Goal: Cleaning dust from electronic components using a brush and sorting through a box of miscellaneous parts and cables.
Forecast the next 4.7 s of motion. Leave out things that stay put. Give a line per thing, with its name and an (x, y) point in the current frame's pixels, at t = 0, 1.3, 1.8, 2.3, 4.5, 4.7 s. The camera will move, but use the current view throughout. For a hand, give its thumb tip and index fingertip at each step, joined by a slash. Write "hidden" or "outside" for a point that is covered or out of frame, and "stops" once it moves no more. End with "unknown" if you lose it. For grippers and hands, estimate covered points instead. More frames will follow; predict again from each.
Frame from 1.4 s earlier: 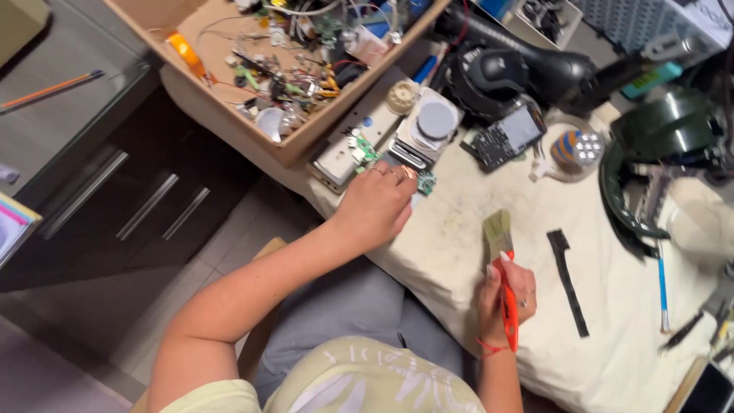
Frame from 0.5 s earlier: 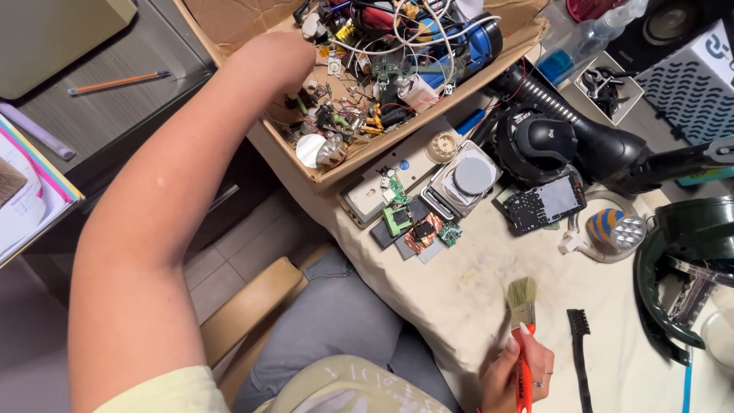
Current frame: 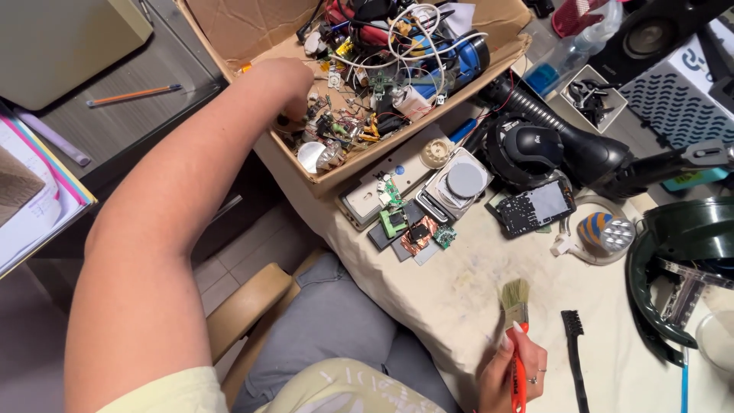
red-handled paintbrush: (517, 344) (517, 352) (537, 366) (577, 356) (547, 336) (547, 336)
light green earbud: hidden (516, 269) (504, 274) (512, 295) (535, 282) (532, 288)
left hand: (289, 110)/(290, 108) (522, 288)/(510, 272) (508, 270)/(514, 279) (508, 295)/(512, 297) (535, 291)/(541, 280) (532, 299)/(541, 282)
right hand: (511, 339)/(517, 329) (513, 322)/(532, 317) (522, 333)/(548, 327) (545, 325)/(563, 319) unknown

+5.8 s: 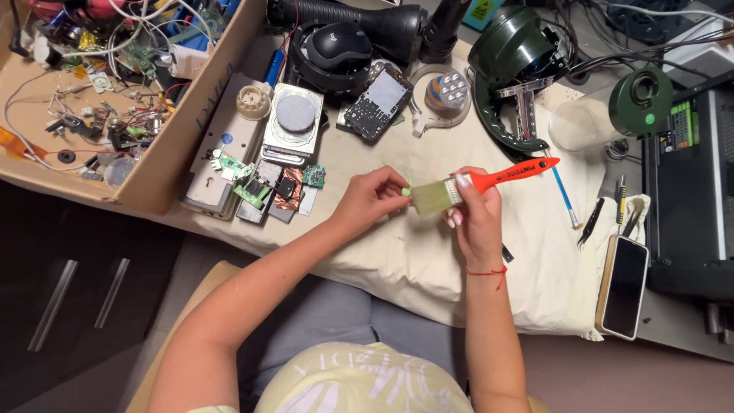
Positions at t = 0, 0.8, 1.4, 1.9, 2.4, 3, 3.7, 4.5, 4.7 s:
red-handled paintbrush: (479, 185) (496, 165) (508, 177) (483, 190) (478, 185) (490, 186) (506, 190) (484, 146) (484, 149)
light green earbud: (406, 192) (412, 186) (405, 177) (403, 179) (405, 187) (409, 189) (405, 181) (404, 181) (403, 173)
left hand: (409, 200)/(406, 186) (409, 195)/(411, 177) (404, 189)/(402, 175) (399, 186)/(406, 172) (408, 195)/(407, 179) (407, 195)/(407, 183) (405, 186)/(404, 170) (400, 185)/(400, 149) (399, 176)/(393, 139)
right hand: (459, 177)/(454, 171) (468, 155)/(472, 150) (476, 160)/(479, 156) (451, 171)/(462, 163) (451, 173)/(451, 171) (461, 175)/(461, 173) (480, 173)/(480, 172) (452, 143)/(451, 140) (450, 141)/(450, 138)

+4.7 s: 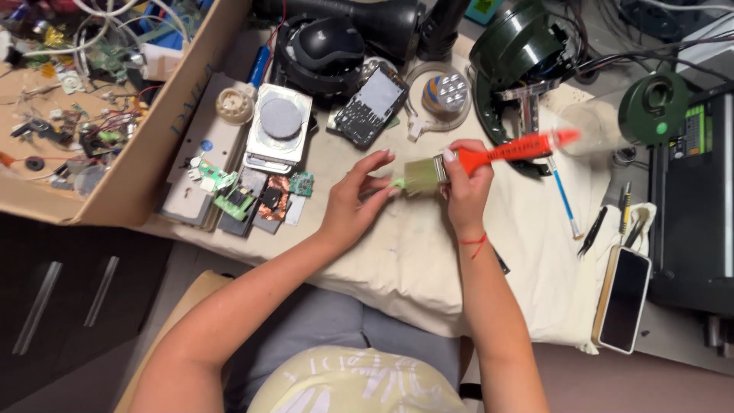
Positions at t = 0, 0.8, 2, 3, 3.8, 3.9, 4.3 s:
red-handled paintbrush: (484, 158) (477, 159) (462, 169) (439, 173) (442, 174) (447, 172) (450, 178)
light green earbud: (397, 182) (389, 175) hidden (318, 162) stops
left hand: (392, 187)/(385, 147) (390, 182)/(388, 158) (329, 160)/(332, 166) (62, 130)/(76, 139) (116, 140)/(93, 119) (116, 136)/(87, 120) (61, 90)/(42, 94)
right hand: (448, 149)/(447, 145) (450, 149)/(448, 144) (435, 155)/(435, 152) (431, 165)/(436, 157) (426, 162)/(430, 156) stops

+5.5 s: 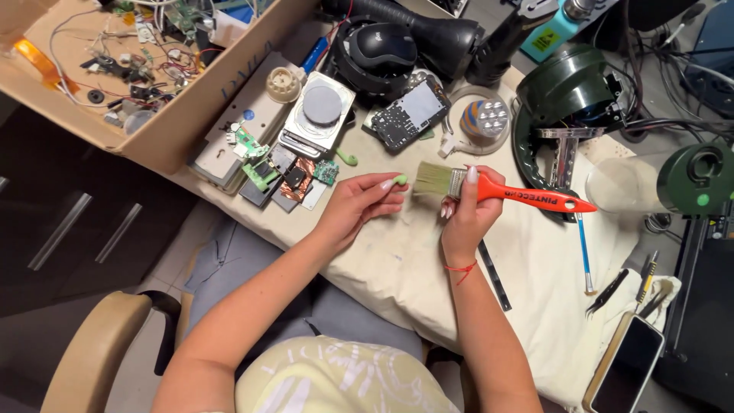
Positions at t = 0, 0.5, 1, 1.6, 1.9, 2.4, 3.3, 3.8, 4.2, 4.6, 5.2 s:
red-handled paintbrush: (495, 190) (479, 187) (474, 182) (479, 196) (465, 192) (454, 203) (479, 207) (472, 192) (489, 173) (501, 215) (498, 215)
small black brush: (492, 271) (492, 271) (492, 271) (492, 271) (492, 271) (492, 271) (492, 271) (492, 271) (492, 271) (492, 271) (441, 231)
light green earbud: (398, 180) hidden hidden (403, 201) (396, 202) (402, 202) (392, 198) (388, 199) (396, 185) (395, 188) (389, 184)
left hand: (388, 183)/(399, 177) (400, 209)/(403, 170) (398, 210)/(392, 163) (398, 210)/(393, 164) (393, 208)/(390, 169) (392, 209)/(384, 188) (392, 203)/(378, 193) (391, 201)/(370, 198) (388, 195)/(374, 190) (382, 191)/(376, 183) (373, 187)/(385, 177)
right hand: (475, 171)/(471, 168) (438, 179)/(448, 169) (431, 181)/(442, 169) (449, 175)/(456, 163) (428, 185)/(435, 173) (427, 186)/(435, 174) (439, 189)/(447, 177) (440, 183)/(445, 172) (468, 190)/(472, 186) (506, 229)/(515, 217) (448, 214)/(444, 213)

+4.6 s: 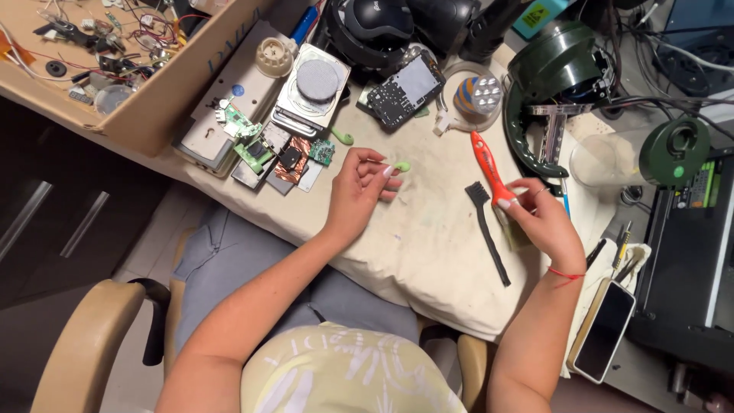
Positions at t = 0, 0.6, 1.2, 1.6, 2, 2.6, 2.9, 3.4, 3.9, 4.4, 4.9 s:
small black brush: (489, 233) (458, 205) (447, 167) (457, 165) (449, 168) (447, 170) (436, 169) (448, 166) (435, 174) (463, 164) (447, 166)
light green earbud: (399, 168) (393, 164) (394, 163) (390, 165) (391, 164) (392, 164) (388, 165) (390, 162) (393, 160) (390, 161) (385, 153)
left hand: (387, 171)/(379, 163) (377, 167)/(388, 157) (379, 166)/(390, 163) (379, 167)/(390, 163) (377, 166)/(390, 164) (378, 165)/(390, 165) (379, 164)/(390, 164) (375, 160)/(390, 159) (378, 159)/(391, 158) (378, 161)/(389, 155) (370, 158)/(378, 146)
right hand: (504, 206)/(511, 194) (452, 193)/(447, 192) (413, 161)/(431, 164) (422, 160)/(441, 159) (417, 165)/(436, 164) (414, 168)/(433, 164) (406, 169)/(427, 166) (416, 163)/(434, 160) (402, 170)/(421, 166) (443, 150)/(453, 158) (425, 159)/(436, 160)

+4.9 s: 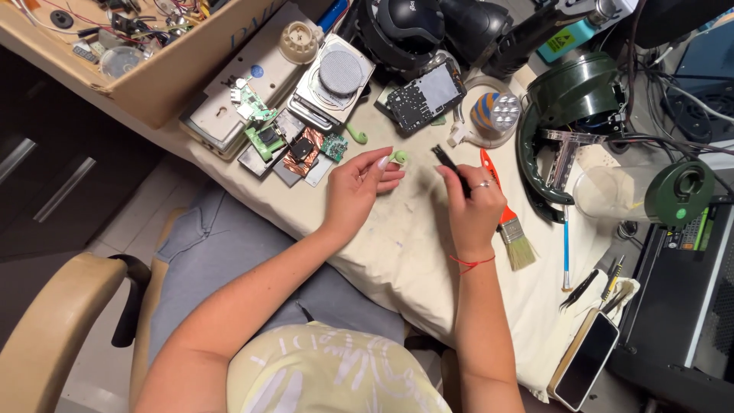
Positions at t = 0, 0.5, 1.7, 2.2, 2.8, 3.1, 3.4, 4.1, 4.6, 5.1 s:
small black brush: (461, 180) (443, 183) (428, 202) (442, 191) (437, 191) (435, 195) (448, 197) (433, 190) (428, 193) (430, 186)
light green earbud: (398, 158) (394, 156) (404, 161) (397, 163) (403, 175) (401, 167) (404, 171) (374, 150) (354, 136) (354, 136)
left hand: (382, 161)/(391, 149) (378, 162)/(387, 150) (392, 163)/(400, 153) (398, 172)/(395, 146) (404, 192)/(401, 153) (404, 195)/(399, 155) (405, 194)/(402, 156) (371, 147)/(359, 105) (330, 81)/(315, 53) outside
right hand: (437, 169)/(449, 172) (429, 174)/(435, 176) (404, 190)/(411, 188) (427, 180)/(428, 182) (419, 176)/(421, 181) (415, 185)/(418, 190) (434, 185)/(431, 193) (424, 177)/(419, 186) (418, 183)/(412, 191) (421, 177)/(415, 184)

